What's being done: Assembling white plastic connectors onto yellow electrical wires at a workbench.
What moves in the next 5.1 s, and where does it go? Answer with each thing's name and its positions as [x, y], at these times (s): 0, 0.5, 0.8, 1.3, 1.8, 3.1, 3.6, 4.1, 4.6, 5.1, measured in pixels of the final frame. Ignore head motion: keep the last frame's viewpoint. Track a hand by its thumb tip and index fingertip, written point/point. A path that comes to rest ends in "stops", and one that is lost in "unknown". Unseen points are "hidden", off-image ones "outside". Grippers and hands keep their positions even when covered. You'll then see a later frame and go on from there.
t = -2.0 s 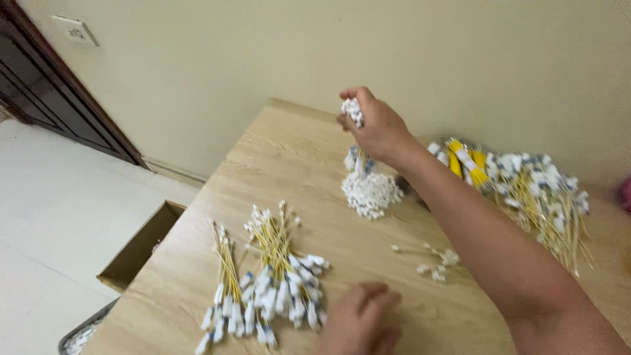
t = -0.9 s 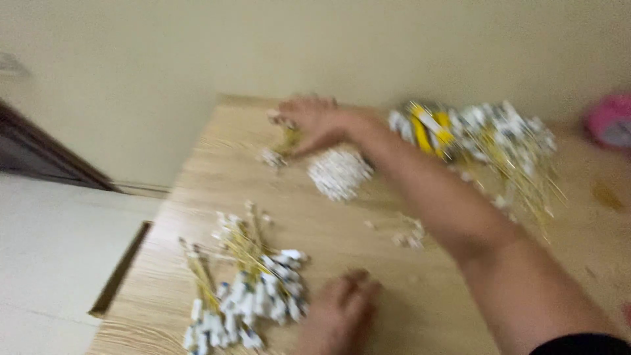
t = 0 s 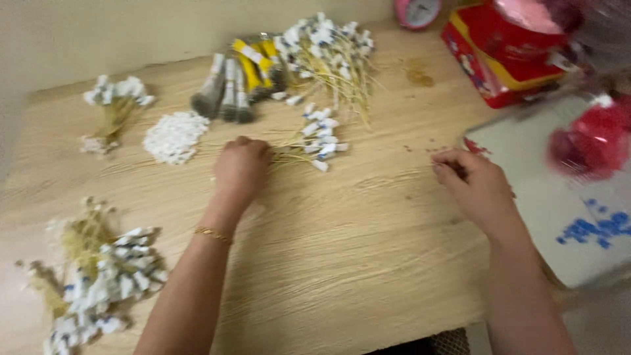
yellow wire with white connectors: [286, 153] [298, 154] [291, 166] [292, 206] [286, 210] [305, 217] [304, 219] [308, 217] [295, 244] [295, 244]
left hand: [268, 154]/[265, 153] [269, 159]/[266, 148] [259, 186]/[259, 171] [275, 212]/[274, 201] [273, 207]/[272, 211] [277, 217]/[272, 203] [277, 218]/[272, 200] [280, 217]/[279, 198] [251, 191]/[248, 188] [267, 155]/[267, 150]
right hand: [439, 172]/[436, 161] [421, 204]/[422, 200] [415, 204]/[422, 201] [303, 214]/[295, 209] [290, 219]/[286, 209] [287, 224]/[286, 223] [285, 227]/[283, 226] [286, 228]/[281, 219] [411, 157]/[407, 147] [408, 160]/[411, 155]

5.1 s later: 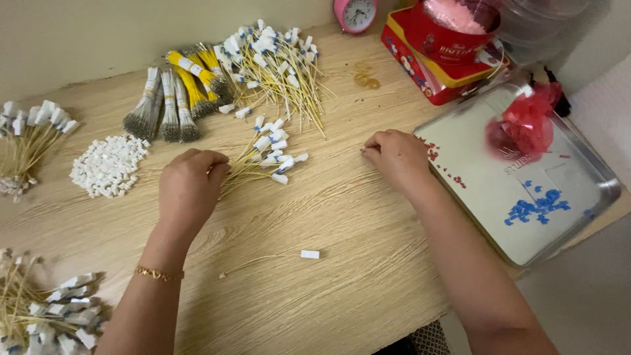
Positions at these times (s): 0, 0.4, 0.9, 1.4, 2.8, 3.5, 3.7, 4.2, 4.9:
yellow wire with white connectors: [251, 168] [238, 184] [255, 210] [255, 222] [273, 222] [265, 231] [265, 231] [258, 243] [258, 243]
left hand: [226, 167]/[225, 162] [198, 202]/[200, 199] [217, 228]/[217, 216] [222, 231]/[224, 223] [237, 241]/[226, 228] [234, 244]/[224, 220] [235, 242]/[229, 221] [212, 193]/[205, 180] [194, 194]/[188, 190]
right hand: [368, 155]/[370, 150] [363, 149]/[367, 152] [280, 191]/[282, 181] [241, 236]/[236, 228] [243, 238]/[240, 239] [244, 248]/[238, 241] [242, 243]/[235, 240] [302, 217]/[284, 211] [366, 150]/[366, 146]

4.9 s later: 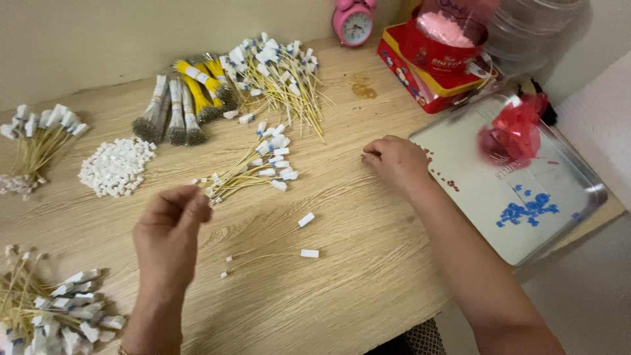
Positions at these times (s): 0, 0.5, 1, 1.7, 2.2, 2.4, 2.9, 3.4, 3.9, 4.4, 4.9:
yellow wire with white connectors: [246, 187] [263, 194] [268, 199] [275, 207] [272, 220] [273, 219] [273, 222] [273, 221] [276, 227] [272, 222] [274, 218]
left hand: [203, 199]/[198, 195] [227, 220]/[226, 209] [236, 227]/[223, 207] [246, 233]/[232, 209] [239, 235]/[227, 207] [237, 236]/[225, 209] [237, 234]/[224, 206] [237, 236]/[224, 205] [238, 235]/[225, 203] [239, 233]/[226, 198] [244, 232]/[231, 195]
right hand: [368, 159]/[368, 156] [330, 165]/[328, 162] [245, 223]/[240, 220] [252, 227]/[250, 228] [249, 229]/[247, 229] [247, 230]/[245, 231] [247, 228]/[242, 231] [254, 235]/[249, 229] [257, 234]/[254, 229] [252, 234]/[249, 227] [250, 233]/[250, 226]

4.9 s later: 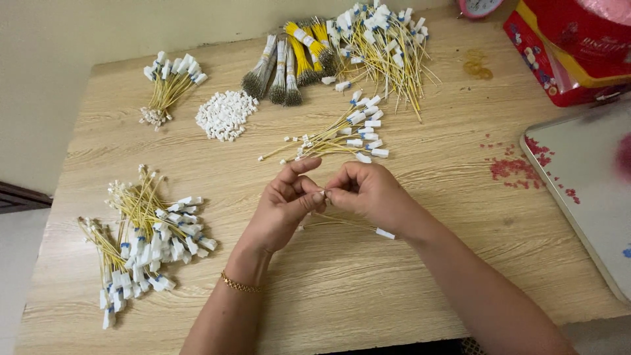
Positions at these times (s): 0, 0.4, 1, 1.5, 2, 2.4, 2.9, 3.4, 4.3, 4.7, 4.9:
yellow wire with white connectors: [350, 191] [356, 203] [331, 212] stops
yellow wire with white connectors: hidden hidden [311, 146] [316, 143] [311, 141] [309, 143] [335, 158] [337, 174] [344, 179] [342, 185] [337, 187]
left hand: [323, 197]/[317, 159] [311, 223]/[319, 210] [271, 160]/[271, 147] [283, 151]/[278, 143] [267, 142]/[266, 142] [249, 149]/[262, 132] [298, 171]/[301, 169] [303, 175]/[312, 177] [305, 177]/[313, 183] [305, 179]/[314, 184] [300, 178]/[308, 185]
right hand: [329, 198]/[329, 192] [400, 165]/[395, 165] [487, 139]/[488, 142] [473, 137]/[479, 130] [431, 147]/[424, 140] [385, 155]/[381, 140] [311, 181]/[306, 174] [316, 178]/[307, 175] [321, 186]/[317, 179] [314, 186]/[310, 179] [310, 187]/[306, 182]

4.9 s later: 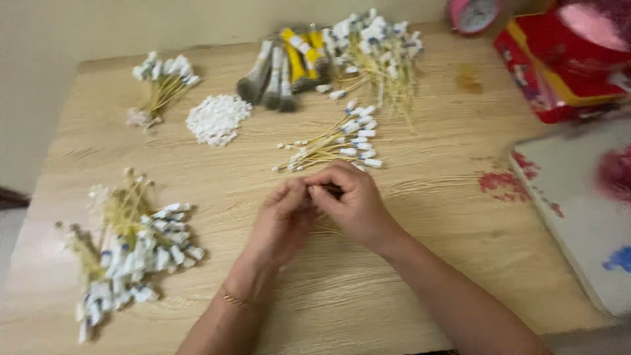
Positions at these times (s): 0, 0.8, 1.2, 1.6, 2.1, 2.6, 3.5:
yellow wire with white connectors: [335, 192] [332, 219] stops
yellow wire with white connectors: hidden hidden [334, 139] [332, 133] [322, 138] [317, 134] [300, 154]
left hand: [299, 181]/[306, 189] [293, 148]/[292, 138] [303, 145]/[299, 138] [301, 142]/[301, 139] [292, 144]/[292, 143] [280, 139]/[280, 140] [243, 166]/[248, 162]
right hand: [310, 191]/[307, 186] [477, 156]/[477, 164] [467, 142]/[467, 139] [424, 165]/[420, 155] [379, 170]/[375, 165] [354, 180]/[351, 171] [305, 194]/[302, 190]

